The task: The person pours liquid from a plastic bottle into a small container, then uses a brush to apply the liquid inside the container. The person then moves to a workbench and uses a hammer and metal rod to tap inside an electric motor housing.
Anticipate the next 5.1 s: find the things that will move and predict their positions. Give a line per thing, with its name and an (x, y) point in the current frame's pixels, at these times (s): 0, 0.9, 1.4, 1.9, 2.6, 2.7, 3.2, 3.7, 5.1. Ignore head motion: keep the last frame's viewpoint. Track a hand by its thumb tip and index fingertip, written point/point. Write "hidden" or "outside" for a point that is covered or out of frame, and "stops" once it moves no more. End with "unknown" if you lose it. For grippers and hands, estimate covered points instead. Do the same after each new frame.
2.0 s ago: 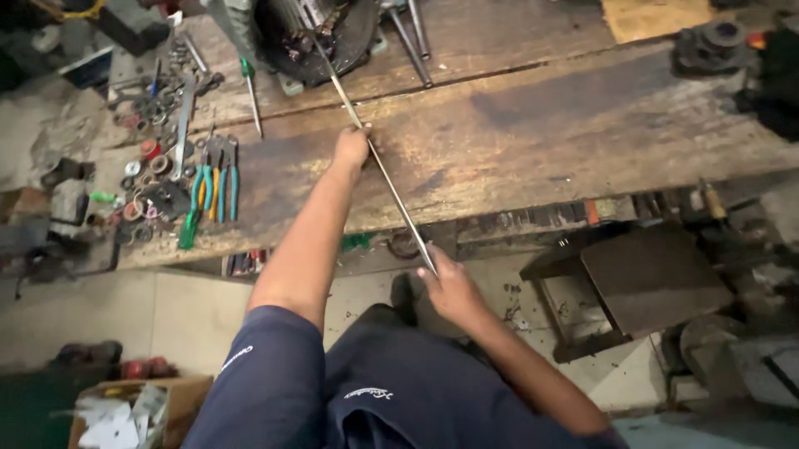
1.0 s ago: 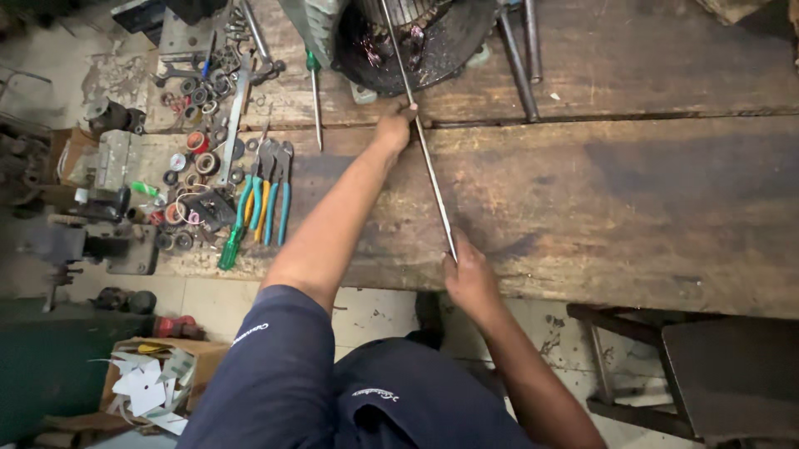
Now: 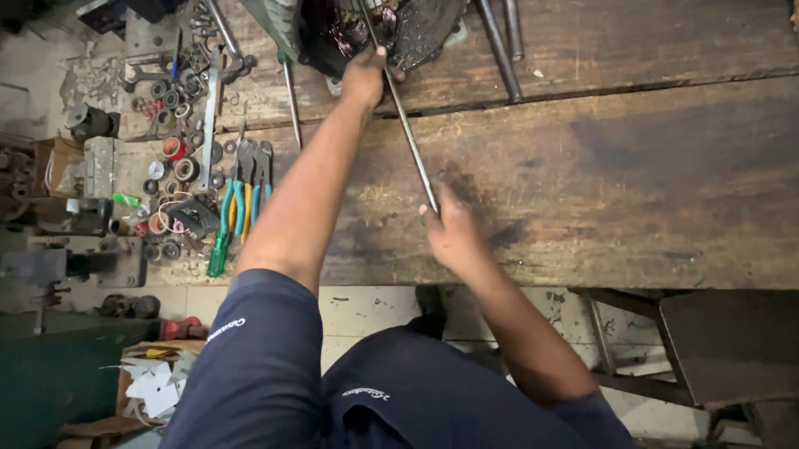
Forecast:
long metal rod: (392, 87) (402, 92) (406, 114) (395, 97) (388, 97) (388, 91) (401, 89) (406, 51) (400, 65)
sledge hammer with green paint mark: (511, 15) (511, 15) (511, 15) outside (552, 248) (540, 280) (484, 259) (495, 234) (487, 208)
left hand: (384, 45)/(390, 43) (457, 172)/(451, 161) (465, 187)/(438, 179) (449, 166)/(421, 161) (456, 154)/(420, 143) (459, 149)/(425, 136) (476, 130)/(445, 134) (486, 72)/(460, 81) (475, 85)/(447, 98)
right hand: (424, 208)/(436, 182) (417, 235)/(444, 193) (487, 83)/(507, 70) outside (541, 263)/(527, 235) (521, 299)/(511, 265) (473, 299)/(459, 278) (485, 262)/(466, 246) (475, 244)/(457, 238)

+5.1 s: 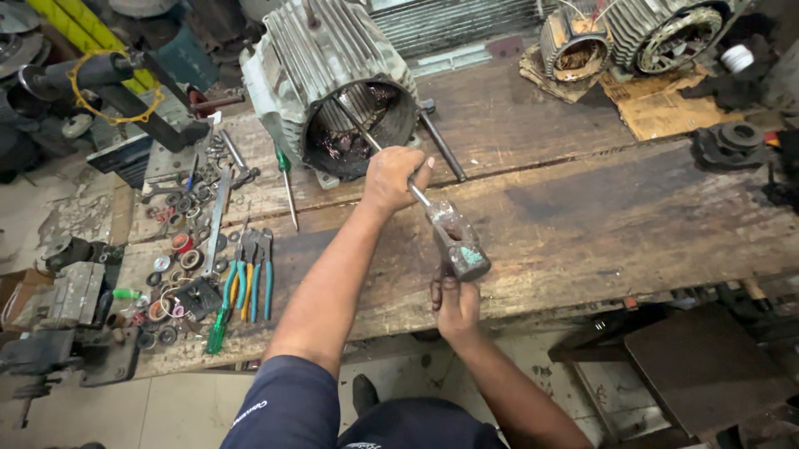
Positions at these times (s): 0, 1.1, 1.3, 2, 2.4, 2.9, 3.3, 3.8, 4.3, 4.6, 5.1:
long metal rod: (381, 152) (367, 150) (365, 144) (358, 144) (365, 158) (369, 167) (367, 170) (368, 169) (364, 156) (368, 162) (369, 170)
sledge hammer with green paint mark: (454, 252) (494, 282) (535, 365) (529, 400) (484, 294) (490, 351) (508, 385) (426, 280) (498, 376) (466, 286) (445, 268)
left hand: (431, 161)/(414, 171) (412, 147)/(397, 158) (413, 145)/(397, 154) (404, 143)/(387, 152) (417, 168)/(400, 175) (418, 183)/(403, 189) (415, 186)/(400, 190) (417, 188)/(404, 191) (414, 164)/(399, 169) (419, 176)/(404, 180) (415, 191)/(404, 190)
right hand: (450, 278)/(435, 281) (475, 298)/(462, 283) (481, 324)/(476, 295) (496, 374)/(486, 337) (473, 309)/(464, 283) (448, 332)/(452, 309) (458, 349)/(457, 322) (441, 318)/(441, 297) (467, 339)/(462, 311) (460, 303)/(453, 284) (448, 302)/(447, 288)

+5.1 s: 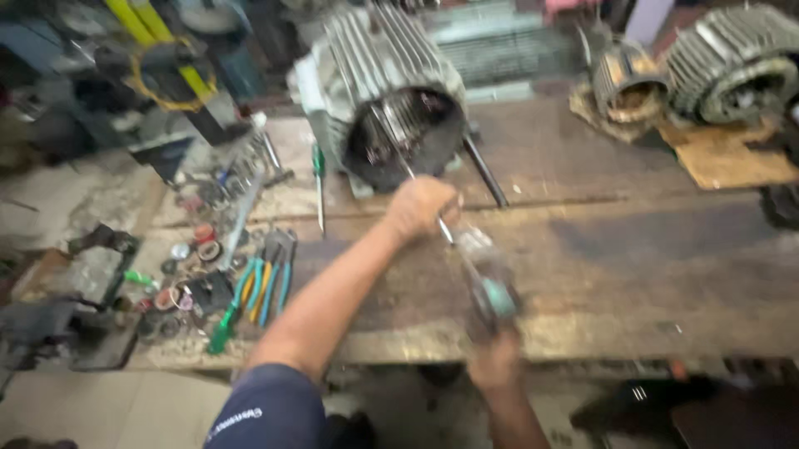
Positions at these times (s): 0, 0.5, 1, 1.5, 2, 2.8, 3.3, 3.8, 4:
sledge hammer with green paint mark: (484, 291) (541, 431) (493, 294) (530, 423) (532, 369) (525, 287) (522, 420) (510, 344) (572, 437)
left hand: (458, 205)/(446, 202) (461, 201)/(444, 204) (459, 192)/(443, 194) (454, 192)/(447, 187) (458, 189)/(446, 189) (460, 199)/(446, 196) (462, 182)/(449, 180) (457, 201)/(448, 197) (455, 203)/(445, 201)
right hand: (480, 332)/(481, 316) (504, 382)/(514, 365) (476, 350)/(497, 328) (491, 370)/(492, 345) (489, 345)/(500, 329) (481, 318)/(491, 307) (472, 381)/(481, 354) (494, 357)/(483, 335) (520, 400)/(514, 364)

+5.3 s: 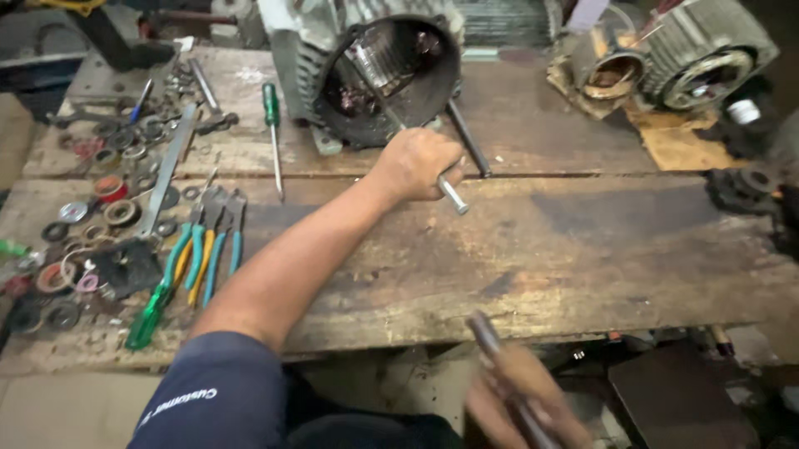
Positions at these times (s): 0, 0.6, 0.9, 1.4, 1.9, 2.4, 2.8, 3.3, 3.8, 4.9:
long metal rod: (404, 130) (409, 129) (408, 116) (403, 123) (399, 127) (400, 128) (400, 145) (408, 147) (411, 144) (413, 132)
sledge hammer with green paint mark: (531, 422) (576, 419) (558, 392) (555, 406) (496, 270) (522, 403) (538, 361) (497, 370) (473, 345) (515, 408)
left hand: (456, 171)/(441, 164) (451, 166)/(443, 160) (460, 155)/(445, 148) (454, 161)/(441, 155) (450, 166)/(434, 163) (452, 166)/(437, 161) (435, 190)/(428, 183) (432, 213)/(429, 190) (433, 193)/(435, 187) (443, 181)/(441, 173)
right hand: (512, 388)/(502, 355) (549, 381)/(517, 336) (499, 345)/(501, 327) (520, 391)/(512, 356) (483, 316)/(477, 295) (486, 367)/(478, 332) (488, 364)/(471, 359) (473, 383)/(457, 382) (447, 365)/(423, 359) (476, 413)/(457, 372)

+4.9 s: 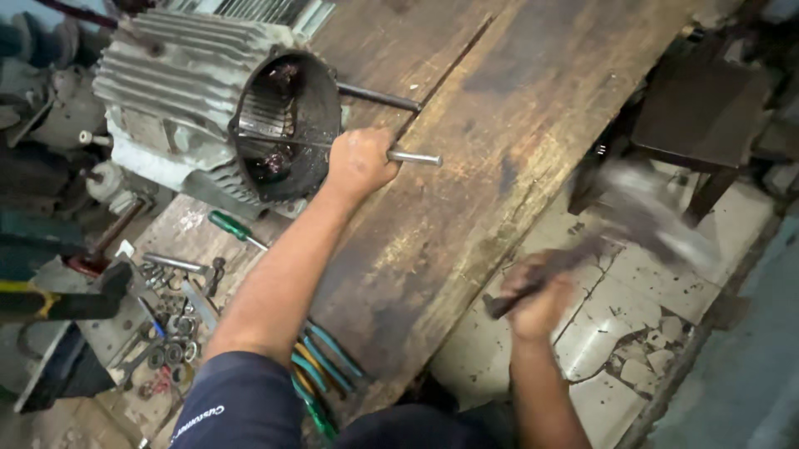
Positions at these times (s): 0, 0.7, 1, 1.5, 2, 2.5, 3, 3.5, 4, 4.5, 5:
sledge hammer with green paint mark: (593, 247) (586, 258) (567, 250) (619, 265) (715, 295) (526, 221) (497, 203) (653, 249) (624, 264) (592, 236) (491, 204)
left hand: (393, 156)/(385, 152) (392, 161)/(384, 152) (385, 161)/(376, 156) (380, 154)/(372, 149) (385, 153)/(375, 146) (384, 153)/(375, 145) (382, 154)/(373, 147) (381, 146)/(369, 142) (383, 152)/(374, 146) (377, 146)/(369, 139) (377, 153)/(366, 144)
right hand: (573, 277)/(535, 264) (567, 284)/(531, 270) (561, 286)/(532, 281) (570, 289)/(540, 276) (632, 292)/(596, 280) (511, 257)/(495, 254) (541, 257)/(516, 254) (580, 272)/(558, 261) (540, 269)/(518, 261) (572, 273)/(537, 270) (517, 248)/(498, 246)

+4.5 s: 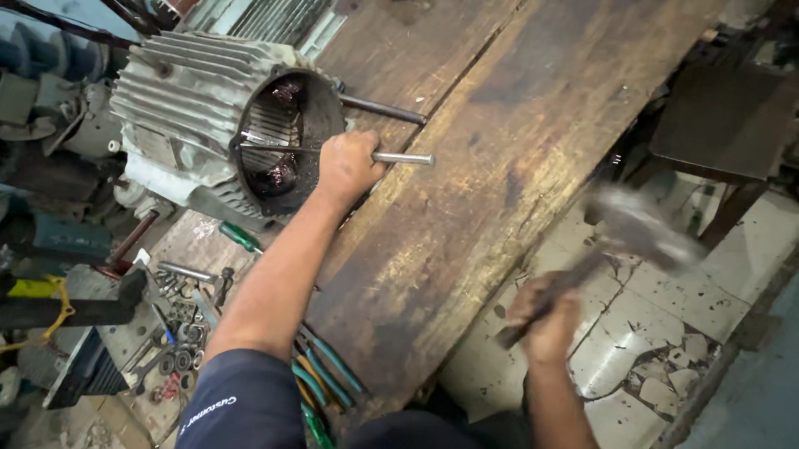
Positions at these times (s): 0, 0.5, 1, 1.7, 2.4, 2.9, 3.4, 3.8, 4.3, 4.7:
long metal rod: (335, 152) (332, 158) (337, 161) (335, 155) (342, 162) (336, 163) (334, 156) (335, 163) (336, 164) (336, 169)
sledge hammer with green paint mark: (599, 254) (496, 219) (674, 278) (409, 351) (526, 256) (485, 220) (458, 218) (638, 273) (466, 214) (461, 219)
left hand: (381, 160)/(373, 154) (381, 167)/(370, 158) (378, 168)/(372, 163) (373, 159)/(365, 153) (398, 175)/(376, 163) (378, 168)/(372, 165) (377, 158)/(367, 153) (376, 167)/(369, 163) (378, 170)/(371, 166) (385, 187)/(378, 182)
right hand: (577, 294)/(542, 288) (521, 265)/(503, 262) (570, 283)/(545, 272) (450, 303)/(457, 290) (488, 311)/(497, 298) (495, 265)/(477, 269) (498, 276)/(475, 282) (610, 298)/(563, 285) (508, 277)/(490, 274) (496, 274)/(470, 277)

